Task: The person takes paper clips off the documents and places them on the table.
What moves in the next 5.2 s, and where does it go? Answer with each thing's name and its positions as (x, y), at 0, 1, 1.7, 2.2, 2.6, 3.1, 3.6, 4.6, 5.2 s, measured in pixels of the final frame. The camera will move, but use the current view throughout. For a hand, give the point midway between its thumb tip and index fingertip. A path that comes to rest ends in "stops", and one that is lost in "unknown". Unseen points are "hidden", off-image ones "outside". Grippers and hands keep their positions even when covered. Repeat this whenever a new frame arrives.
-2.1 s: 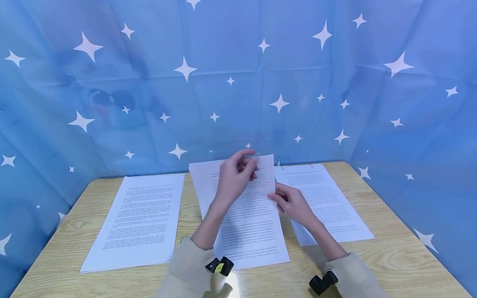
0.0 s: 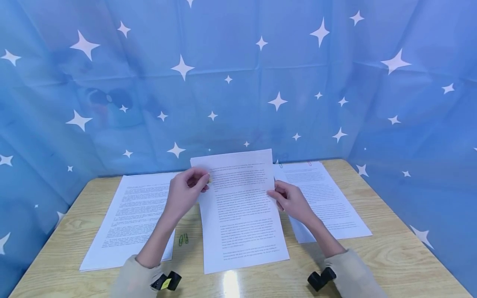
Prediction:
printed paper document: (238, 209) (239, 210) (239, 210) (240, 210) (240, 209) (240, 204) (237, 200) (234, 206) (233, 206)
yellow paper clip: (209, 179) (184, 220) (182, 240) (181, 245) stops
left hand: (214, 178) (190, 213) (187, 239) (188, 236) (198, 211) (208, 205) (207, 201) (206, 204) (204, 203)

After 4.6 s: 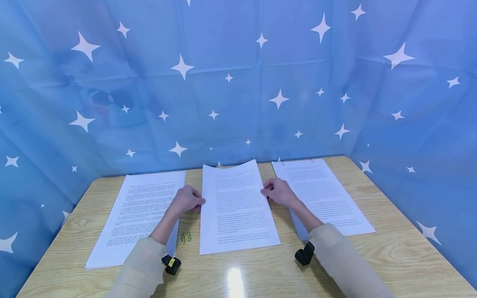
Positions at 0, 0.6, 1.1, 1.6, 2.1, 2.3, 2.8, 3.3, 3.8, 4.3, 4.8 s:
printed paper document: (319, 196) (319, 196) (319, 196) (319, 196) (319, 196) (319, 196) (319, 196) (319, 196) (319, 196) (320, 188) (320, 186)
green paper clip: (283, 163) (283, 163) (283, 163) (283, 163) (283, 163) (283, 163) (283, 163) (283, 163) (285, 164) (285, 154) (284, 147)
pink paper clip: (312, 161) (312, 161) (312, 161) (312, 161) (312, 161) (312, 161) (312, 161) (312, 161) (314, 160) (318, 146) (320, 138)
left hand: (208, 203) (206, 202) (215, 196) (238, 199) (257, 202) (264, 202) (281, 201) (292, 209) (295, 209) (299, 205) (298, 194)
right hand: (269, 191) (271, 190) (279, 188) (303, 187) (331, 190) (340, 191) (351, 195) (350, 197) (354, 187) (356, 183) (354, 182)

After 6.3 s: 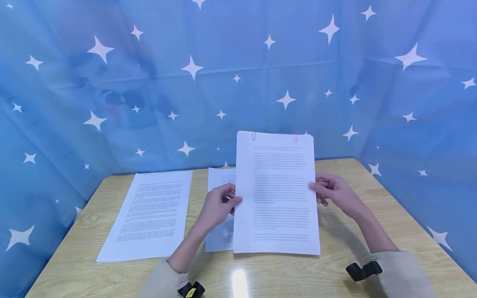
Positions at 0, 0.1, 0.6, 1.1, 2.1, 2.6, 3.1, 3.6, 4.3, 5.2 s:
printed paper document: (276, 191) (272, 193) (256, 197) (250, 201) (252, 210) (253, 210) (255, 209) stops
green paper clip: (253, 136) (249, 137) (229, 143) (222, 148) (216, 163) (213, 161) (200, 160) (192, 172) (190, 203) (195, 234)
pink paper clip: (296, 138) (292, 139) (276, 142) (269, 144) (265, 151) (265, 151) (268, 149) stops
left hand: (246, 198) (242, 200) (225, 208) (218, 186) (221, 159) (216, 158) (203, 156) (196, 166) (195, 198) (199, 232)
right hand: (316, 187) (313, 189) (296, 191) (289, 193) (289, 194) (289, 194) (291, 193) stops

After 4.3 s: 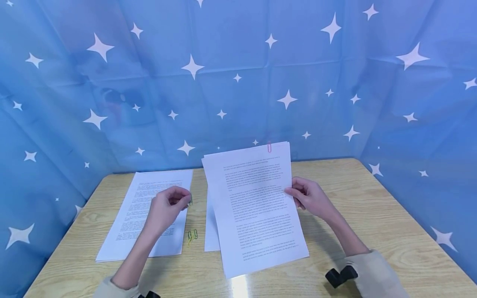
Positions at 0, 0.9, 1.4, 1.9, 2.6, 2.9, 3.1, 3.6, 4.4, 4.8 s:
green paper clip: (190, 203) (195, 234) (195, 240) stops
pink paper clip: (269, 148) (269, 148) (269, 148) (270, 148) (269, 148) (268, 149) (267, 150) (264, 158) stops
left hand: (195, 198) (199, 231) (200, 236) (203, 217) (221, 186) (230, 173) (236, 166) (257, 160) (274, 158) unknown

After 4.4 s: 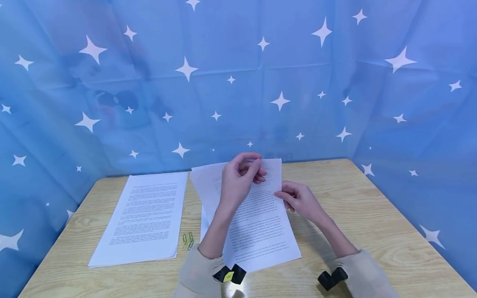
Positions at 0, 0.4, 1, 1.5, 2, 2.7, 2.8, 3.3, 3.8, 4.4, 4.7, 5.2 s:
pink paper clip: (260, 161) (258, 162) (255, 162) (248, 161) (230, 173) (206, 198) (204, 202) (193, 225) (187, 243) (185, 251) stops

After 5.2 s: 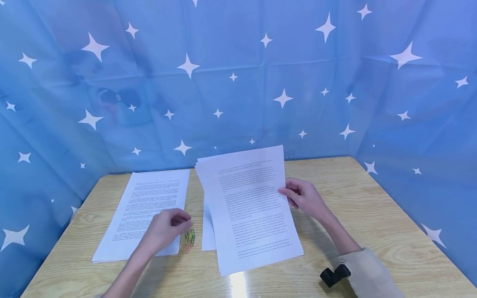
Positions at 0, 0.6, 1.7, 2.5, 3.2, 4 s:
printed paper document: (250, 208) (251, 205) (269, 188) (298, 187) (314, 192) (320, 197)
left hand: (197, 223) (218, 207) (240, 192) (271, 196) (287, 195) (295, 199)
right hand: (286, 192) (288, 189) (308, 182) (333, 177) (346, 180) (350, 184)

